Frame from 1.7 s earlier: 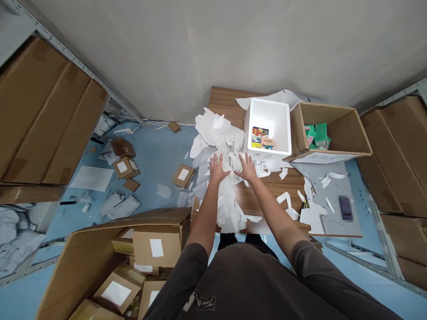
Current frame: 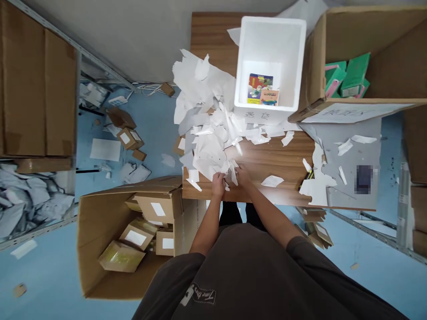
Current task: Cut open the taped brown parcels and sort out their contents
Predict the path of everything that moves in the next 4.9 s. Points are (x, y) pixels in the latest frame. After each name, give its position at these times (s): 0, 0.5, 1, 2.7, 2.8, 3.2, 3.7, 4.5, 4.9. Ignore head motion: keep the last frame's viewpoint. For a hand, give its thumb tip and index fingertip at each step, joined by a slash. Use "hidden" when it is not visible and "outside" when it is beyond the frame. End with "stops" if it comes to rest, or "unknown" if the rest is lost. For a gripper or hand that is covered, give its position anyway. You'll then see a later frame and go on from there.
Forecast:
heap of torn white paper: (209, 133) (204, 110) (201, 109) (205, 112) (206, 111) (202, 107) (201, 114) (205, 125) (205, 125)
small white paper scrap: (272, 181) (272, 181) (272, 181) (230, 179) (232, 180) (213, 130) hidden hidden hidden
left hand: (222, 179)/(226, 175) (209, 151)/(216, 144) (216, 169)/(206, 156) (225, 187)/(226, 177) (226, 184)/(228, 177) (213, 139)/(211, 128) (202, 157)/(191, 143) (152, 269)/(129, 278) (149, 254)/(130, 265)
right hand: (238, 172)/(233, 170) (231, 131)/(233, 121) (258, 176)/(269, 164) (232, 149)/(232, 146) (233, 150)/(233, 148) (223, 125)/(226, 118) (221, 143)/(222, 125) (136, 264)/(110, 268) (132, 263)/(114, 273)

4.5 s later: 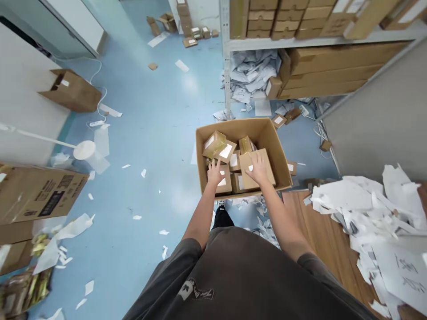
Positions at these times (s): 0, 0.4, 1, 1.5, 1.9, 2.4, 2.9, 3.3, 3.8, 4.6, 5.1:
small taped brown parcel: (215, 145) (212, 141) (216, 143) (224, 158) (266, 178) (336, 266) (350, 288) (346, 282) (343, 274) (347, 270) (341, 269)
left hand: (225, 175)/(220, 158) (215, 161)/(207, 148) (216, 156)/(207, 146) (213, 166)/(218, 150) (249, 180)/(266, 169) (327, 251)/(351, 261) (316, 266)/(340, 264) (320, 274)/(339, 275) (319, 271)/(338, 268) (350, 266)/(357, 255) (362, 267)/(359, 257)
right hand: (247, 170)/(248, 153) (218, 154)/(212, 142) (221, 150)/(212, 145) (234, 165)/(228, 150) (271, 195)/(279, 174) (326, 281)/(357, 279) (335, 281)/(352, 304) (324, 283)/(346, 291) (325, 285)/(342, 282) (359, 297)/(368, 290) (371, 288)/(369, 280)

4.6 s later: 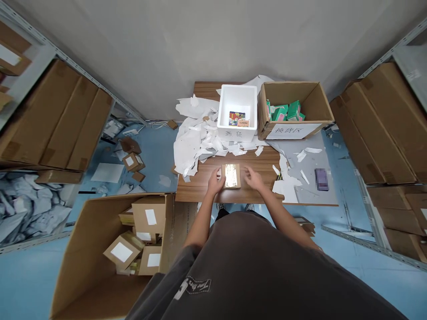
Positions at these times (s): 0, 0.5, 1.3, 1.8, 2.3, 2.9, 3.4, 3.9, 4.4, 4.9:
small taped brown parcel: (231, 176) (232, 178) (231, 178) (231, 168) (223, 176) (223, 174) (222, 174) (227, 175) stops
yellow and black utility knife: (279, 178) (279, 178) (279, 178) (279, 178) (279, 178) (278, 178) (270, 175) (233, 168) hidden hidden
left hand: (225, 177)/(220, 167) (227, 167)/(225, 162) (225, 172)/(224, 165) (226, 182)/(225, 169) (221, 176)/(215, 164) (219, 186)/(217, 163) (219, 186)/(216, 163) (225, 188)/(220, 167) (224, 185)/(220, 165) (223, 185)/(220, 165)
right hand: (244, 177)/(242, 167) (239, 167)/(238, 162) (238, 169)/(237, 166) (238, 180)/(236, 169) (229, 171)/(228, 161) (277, 179)/(278, 178) (271, 179)/(275, 176) (231, 171)/(233, 164) unknown

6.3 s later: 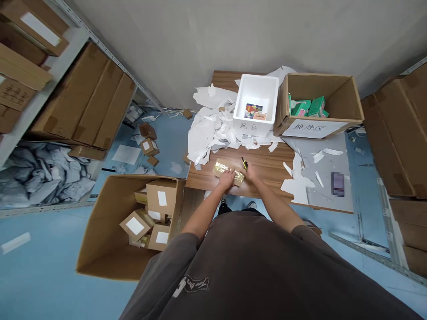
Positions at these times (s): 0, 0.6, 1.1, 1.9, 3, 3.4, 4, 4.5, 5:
yellow and black utility knife: (245, 164) (249, 182) (248, 183) (246, 186) (269, 180) (248, 179) (253, 180) (244, 170) (242, 179)
left hand: (233, 184)/(237, 174) (232, 184)/(235, 170) (233, 185)/(237, 170) (231, 185)/(234, 173) (233, 176)/(233, 168) (231, 175)/(227, 167) (232, 186)/(241, 180) (228, 186)/(231, 174) (229, 187)/(230, 171)
right hand: (241, 171)/(246, 163) (248, 180)/(249, 183) (247, 182)/(249, 186) (246, 186)/(249, 189) (262, 184)/(265, 182) (239, 177)/(247, 177) (245, 179)/(253, 177) (240, 171)/(241, 173) (241, 178)/(243, 182)

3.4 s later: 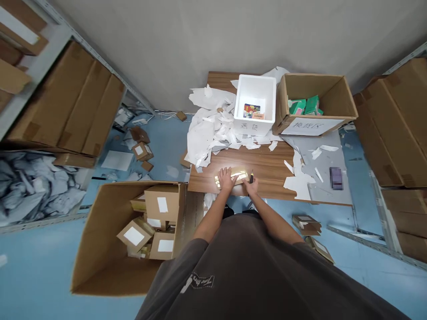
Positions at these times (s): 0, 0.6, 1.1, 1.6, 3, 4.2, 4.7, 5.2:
small taped brown parcel: (232, 180) (240, 173) (225, 174) (225, 174) (224, 174) (228, 174) stops
yellow and black utility knife: (252, 179) (257, 179) (247, 170) (246, 179) (241, 179) (246, 180) (251, 184) (255, 189)
left hand: (235, 176)/(230, 168) (237, 187)/(245, 181) (233, 187)/(234, 174) (233, 188)/(233, 172) (228, 190)/(232, 175) (234, 189)/(236, 178) (238, 188)/(239, 177) (240, 183)/(239, 178)
right hand: (243, 178)/(250, 177) (249, 179)/(256, 177) (244, 171)/(245, 173) (245, 178)/(247, 182) (239, 181)/(244, 182) (248, 185)/(250, 182) (253, 188)/(255, 187) (254, 194)/(256, 193)

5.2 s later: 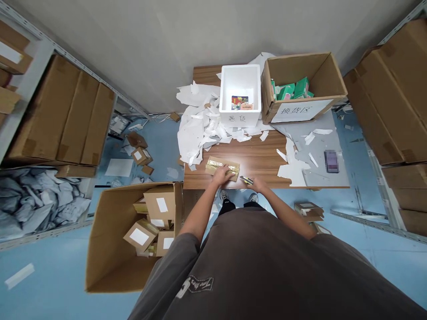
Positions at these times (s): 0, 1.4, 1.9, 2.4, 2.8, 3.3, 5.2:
small taped brown parcel: (222, 169) (223, 170) (224, 167) (226, 168) (227, 166) (224, 159) (230, 159)
yellow and black utility knife: (248, 180) (250, 173) (245, 173) (239, 174) (245, 174) (240, 171) hidden
left hand: (232, 176)/(231, 172) (230, 171)/(229, 162) (222, 176)/(216, 166) (221, 174)/(224, 174) (228, 176)/(224, 171) (220, 167)/(216, 163) (230, 166)/(219, 152)
right hand: (247, 186)/(250, 185) (246, 173)/(250, 174) unknown

